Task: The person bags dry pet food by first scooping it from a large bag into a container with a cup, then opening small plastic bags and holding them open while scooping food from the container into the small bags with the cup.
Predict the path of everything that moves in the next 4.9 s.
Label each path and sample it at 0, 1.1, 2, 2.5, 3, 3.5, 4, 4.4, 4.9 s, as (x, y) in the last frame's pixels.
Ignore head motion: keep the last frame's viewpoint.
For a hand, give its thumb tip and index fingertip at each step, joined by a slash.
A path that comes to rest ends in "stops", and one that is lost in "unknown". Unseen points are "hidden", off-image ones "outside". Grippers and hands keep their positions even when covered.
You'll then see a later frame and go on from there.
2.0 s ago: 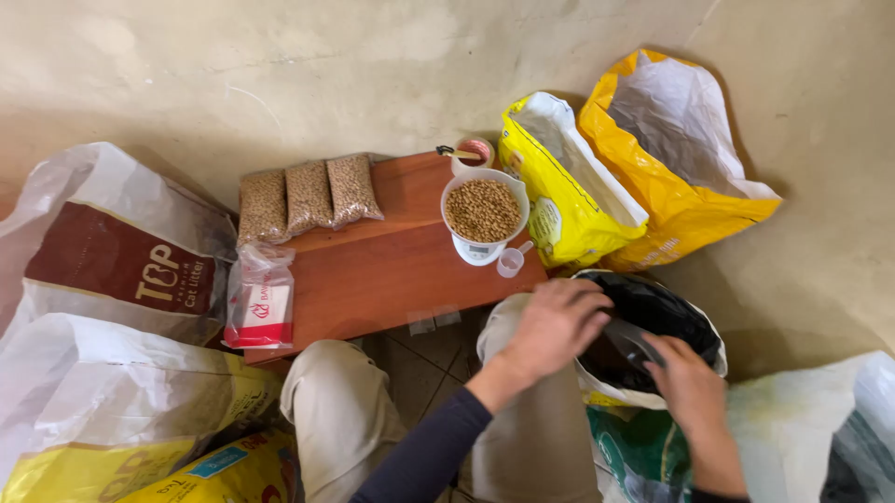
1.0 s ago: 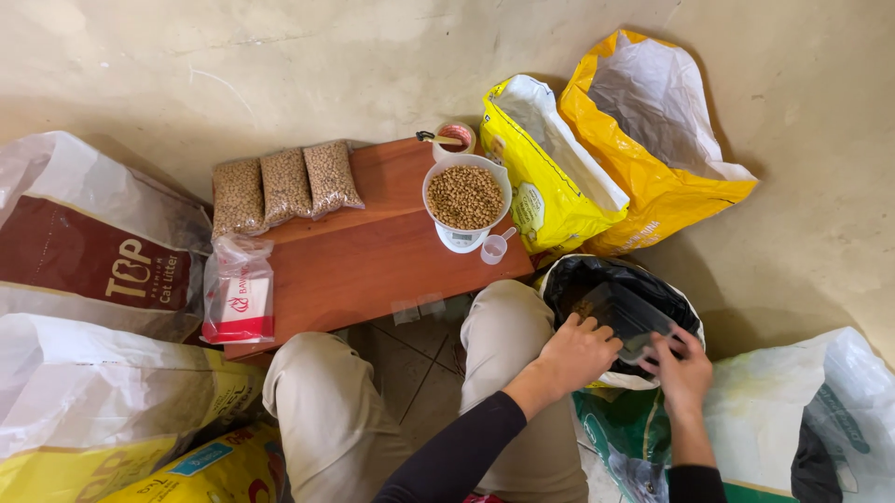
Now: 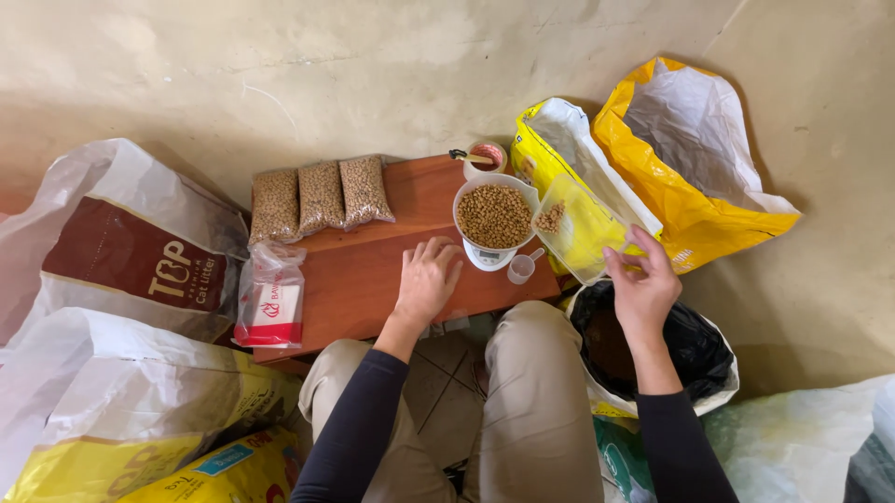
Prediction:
clear rectangular plastic container: (582, 231) (528, 225) (584, 258) (666, 347) (618, 341) (624, 344) (673, 363) (645, 302) (540, 223)
left hand: (460, 265)/(459, 253) (467, 271)/(465, 257) (470, 268)/(472, 253) (656, 377)/(665, 363) (617, 398)/(606, 399) (616, 396)/(605, 395) (636, 393)/(632, 380) (582, 333)/(585, 326) (474, 269)/(471, 248)
right hand: (608, 252)/(637, 228) (548, 245)/(564, 214) (606, 304)/(634, 278) (685, 378)/(695, 345) (634, 359)/(640, 333) (646, 359)/(661, 345) (713, 399)/(724, 389) (689, 339)/(706, 323) (568, 242)/(589, 218)

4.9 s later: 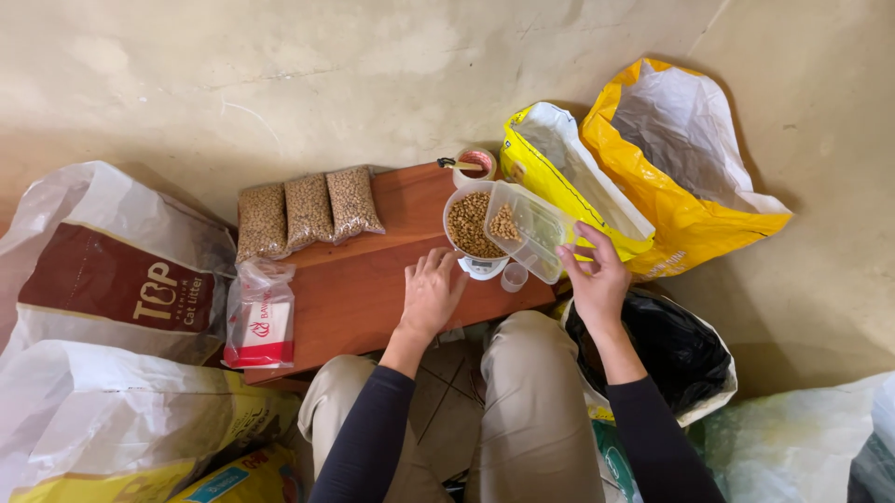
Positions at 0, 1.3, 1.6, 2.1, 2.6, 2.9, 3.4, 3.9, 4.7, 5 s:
clear rectangular plastic container: (531, 231) (538, 218) (523, 206) (660, 323) (614, 349) (606, 342) (633, 350) (673, 370) (541, 222) (529, 207)
left hand: (466, 277)/(462, 257) (470, 280)/(465, 262) (471, 280)/(465, 261) (561, 337)/(568, 308) (619, 405)/(615, 400) (615, 406)/(613, 403) (615, 407)/(613, 402) (631, 385)/(625, 382) (460, 275)/(452, 244) (461, 277)/(453, 247)
right hand: (560, 249)/(580, 224) (559, 237)/(579, 212) (538, 240)/(552, 216) (681, 356)/(695, 320) (634, 360)/(633, 332) (621, 355)/(628, 332) (668, 368)/(683, 359) (713, 407)/(727, 397) (557, 247)/(587, 222) (539, 232)/(562, 203)

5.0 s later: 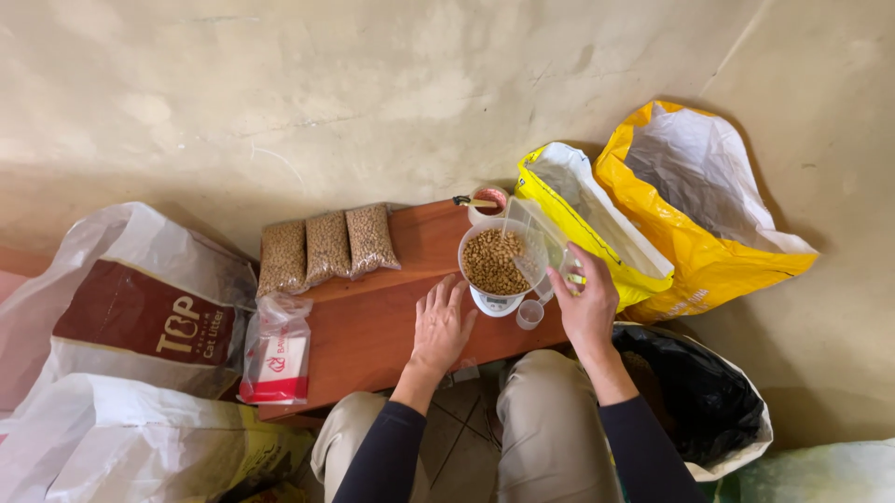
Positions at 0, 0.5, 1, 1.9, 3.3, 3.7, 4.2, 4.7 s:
clear rectangular plastic container: (538, 246) (530, 235) (589, 300) (629, 381) (605, 262) (566, 246) (539, 255) (589, 291)
left hand: (474, 314)/(465, 284) (476, 313)/(465, 284) (497, 339)/(493, 322) (641, 450)/(632, 448) (473, 303)/(470, 285) (473, 305)/(468, 288) (473, 306)/(468, 288) (506, 319)/(502, 305)
right hand: (550, 270)/(572, 242) (538, 268)/(551, 239) (610, 343)/(638, 317) (649, 401)/(652, 371) (622, 295)/(659, 273) (567, 266)/(593, 241) (551, 279)/(567, 247) (604, 332)/(626, 305)

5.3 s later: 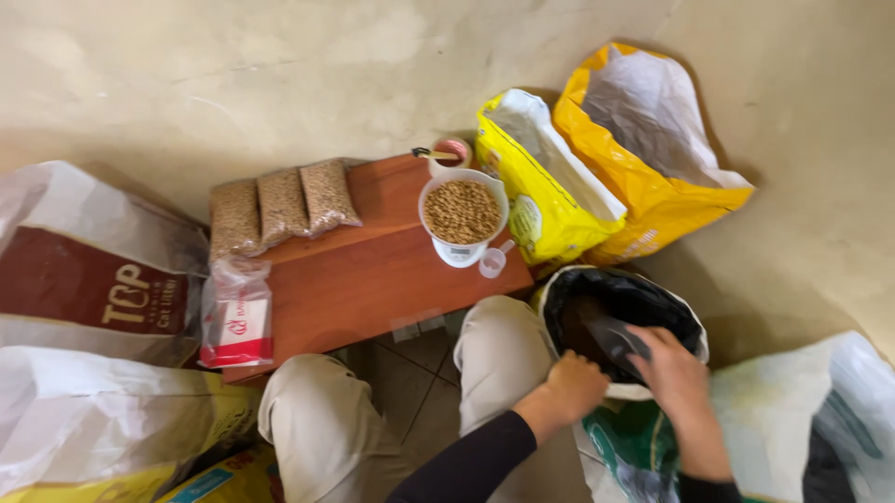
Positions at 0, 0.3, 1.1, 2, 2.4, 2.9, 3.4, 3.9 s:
clear rectangular plastic container: (615, 340) (594, 332) (631, 336) (538, 204) (488, 181) (488, 193) (619, 297) (604, 330)
left hand: (597, 392)/(592, 385) (594, 388)/(589, 384) (627, 393)/(626, 381) (457, 259)/(446, 235) (452, 260)/(441, 236) (436, 247)/(425, 227) (495, 286)/(493, 270) (602, 378)/(598, 375)
right hand: (635, 361)/(632, 328) (615, 344)/(620, 318) (665, 357)/(680, 349) (558, 230)/(589, 205) (497, 203)/(517, 171) (504, 227)/(515, 196) (641, 325)/(658, 288) (621, 342)/(621, 316)

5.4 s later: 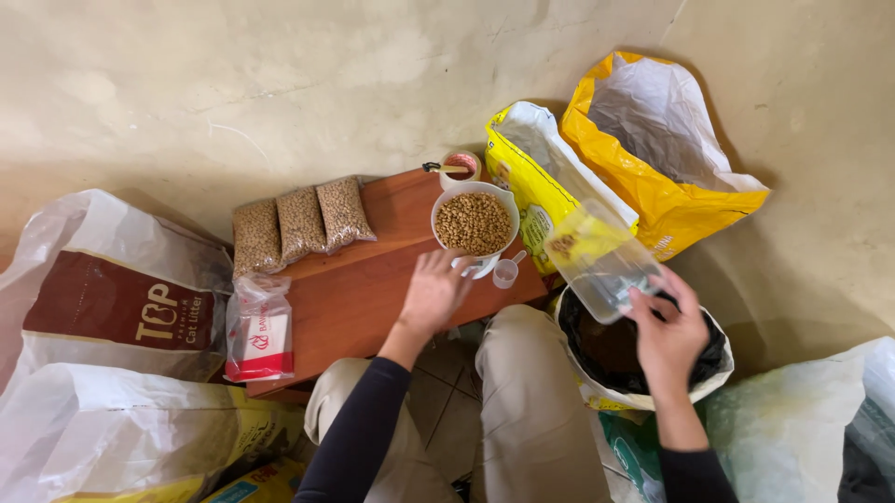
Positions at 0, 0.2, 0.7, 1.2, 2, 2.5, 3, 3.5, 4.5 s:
clear rectangular plastic container: (603, 260) (556, 217) (539, 213) (658, 318) (599, 349) (579, 335) stops
red and white pack of small plastic bags: (260, 331) (260, 331) (260, 331) (260, 331) (260, 331) (260, 331) (260, 331) (260, 331) (269, 255)
left hand: (472, 274)/(472, 265) (452, 264)/(443, 246) (453, 263)/(443, 246) (572, 322)/(573, 307) (504, 365)/(505, 350) (257, 328)/(220, 316) (261, 335)/(228, 323) (259, 342)/(226, 326) (249, 273)/(227, 250)
right hand: (633, 292)/(664, 268) (573, 240)/(604, 213) (545, 243)/(561, 218) (676, 350)/(682, 313) (602, 346)/(615, 321) (258, 486)/(192, 484) (253, 474)/(190, 456) (316, 479)/(283, 498) (321, 170)/(324, 154)

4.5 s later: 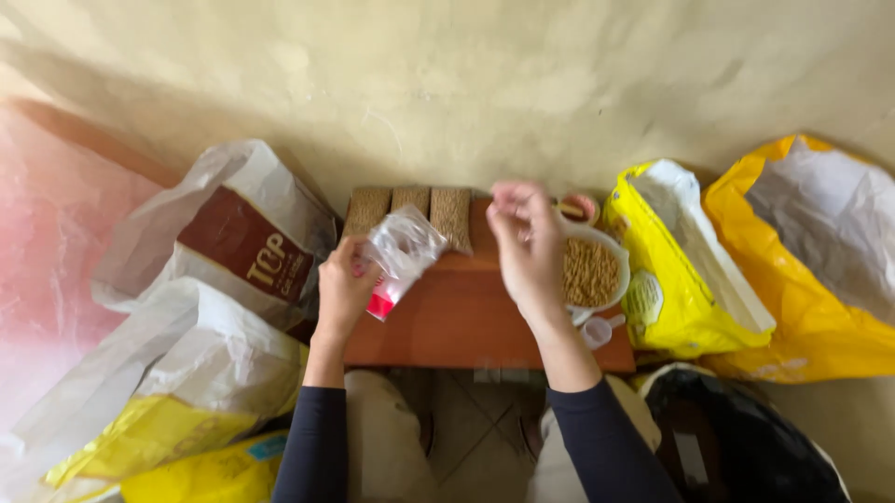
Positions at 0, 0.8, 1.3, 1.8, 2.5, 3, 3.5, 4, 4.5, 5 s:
red and white pack of small plastic bags: (400, 258) (442, 285) (448, 283) (462, 268) (471, 275) (466, 268) stops
left hand: (378, 269)/(368, 243) (439, 279)/(440, 261) (439, 277)/(445, 269) (472, 257)/(461, 236) (459, 272)/(467, 274) (444, 269)/(456, 245) (479, 268)/(463, 239) (451, 269)/(466, 262) (464, 278)/(465, 271) (468, 281)/(468, 274)
right hand: (489, 207)/(496, 192) (458, 294)/(466, 289) (460, 289)/(458, 293) (464, 278)/(471, 281) (462, 277)/(462, 278) (474, 272)/(471, 268) (470, 275)/(472, 279) (457, 275)/(459, 271) (472, 276)/(473, 274) (474, 274)/(471, 270)

